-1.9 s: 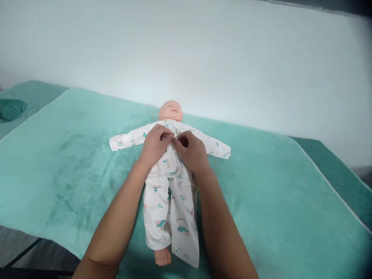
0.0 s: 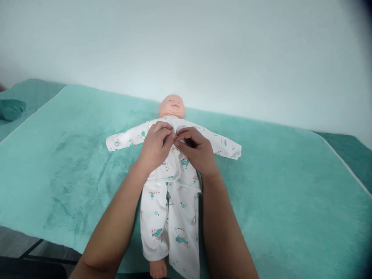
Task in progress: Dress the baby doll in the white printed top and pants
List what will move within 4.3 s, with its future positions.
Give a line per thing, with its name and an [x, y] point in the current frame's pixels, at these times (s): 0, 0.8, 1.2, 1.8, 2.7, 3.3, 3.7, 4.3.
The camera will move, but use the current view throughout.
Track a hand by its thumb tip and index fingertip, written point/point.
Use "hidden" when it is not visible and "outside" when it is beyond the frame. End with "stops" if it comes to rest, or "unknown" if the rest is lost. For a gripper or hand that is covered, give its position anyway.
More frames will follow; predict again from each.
left hand: [174, 134]/[173, 141] [174, 136]/[173, 142] [171, 136]/[173, 140] [172, 137]/[173, 142] [172, 136]/[173, 141] [177, 152]/[173, 153] [174, 150]/[169, 151] [176, 154]/[174, 155]
right hand: [176, 143]/[177, 142] [176, 142]/[178, 136] [176, 141]/[178, 135] [178, 138]/[177, 135] [177, 138]/[176, 137] [182, 158]/[182, 156] [180, 150]/[184, 160] [184, 152]/[183, 156]

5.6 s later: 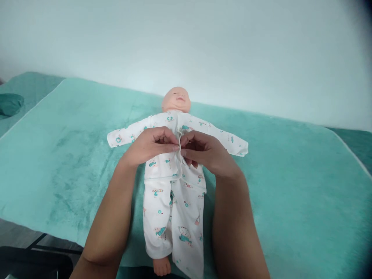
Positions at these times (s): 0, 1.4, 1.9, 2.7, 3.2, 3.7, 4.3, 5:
white printed baby top: [176, 145] [176, 146] [178, 152] [178, 159] [179, 158] [175, 147] [175, 146] [174, 144]
left hand: [181, 147]/[175, 147] [175, 142]/[176, 141] [149, 173]/[152, 170] [139, 184]/[142, 184] [139, 186]/[144, 188] [111, 146]/[107, 132] [102, 136]/[108, 128] [103, 137]/[108, 129]
right hand: [178, 151]/[181, 149] [178, 146]/[182, 148] [189, 185]/[188, 185] [205, 187]/[201, 191] [204, 192]/[199, 193] [240, 152]/[245, 148] [251, 146]/[256, 143] [236, 147]/[229, 136]

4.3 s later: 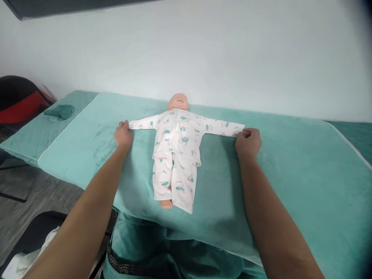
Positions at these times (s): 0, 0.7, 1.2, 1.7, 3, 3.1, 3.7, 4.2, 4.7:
left hand: [126, 129]/[130, 124] [127, 129]/[130, 125] [123, 152]/[124, 146] [165, 205]/[165, 189] [148, 205]/[148, 206] [148, 204]/[147, 207] unknown
right hand: [242, 135]/[244, 131] [230, 137]/[224, 129] [213, 166]/[215, 154] [172, 203]/[168, 196] [191, 218]/[186, 218] [190, 220]/[184, 218] [195, 142]/[193, 144] [190, 145]/[192, 142] [193, 147]/[193, 145]

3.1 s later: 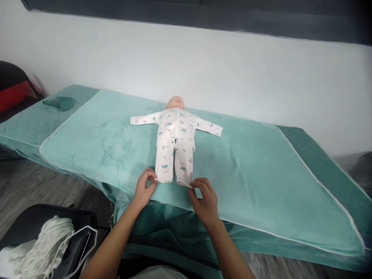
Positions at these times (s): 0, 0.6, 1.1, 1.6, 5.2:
right hand: [190, 186]/[187, 184] [191, 133]/[189, 135] [187, 135]/[188, 134] [189, 138]/[188, 137] unknown

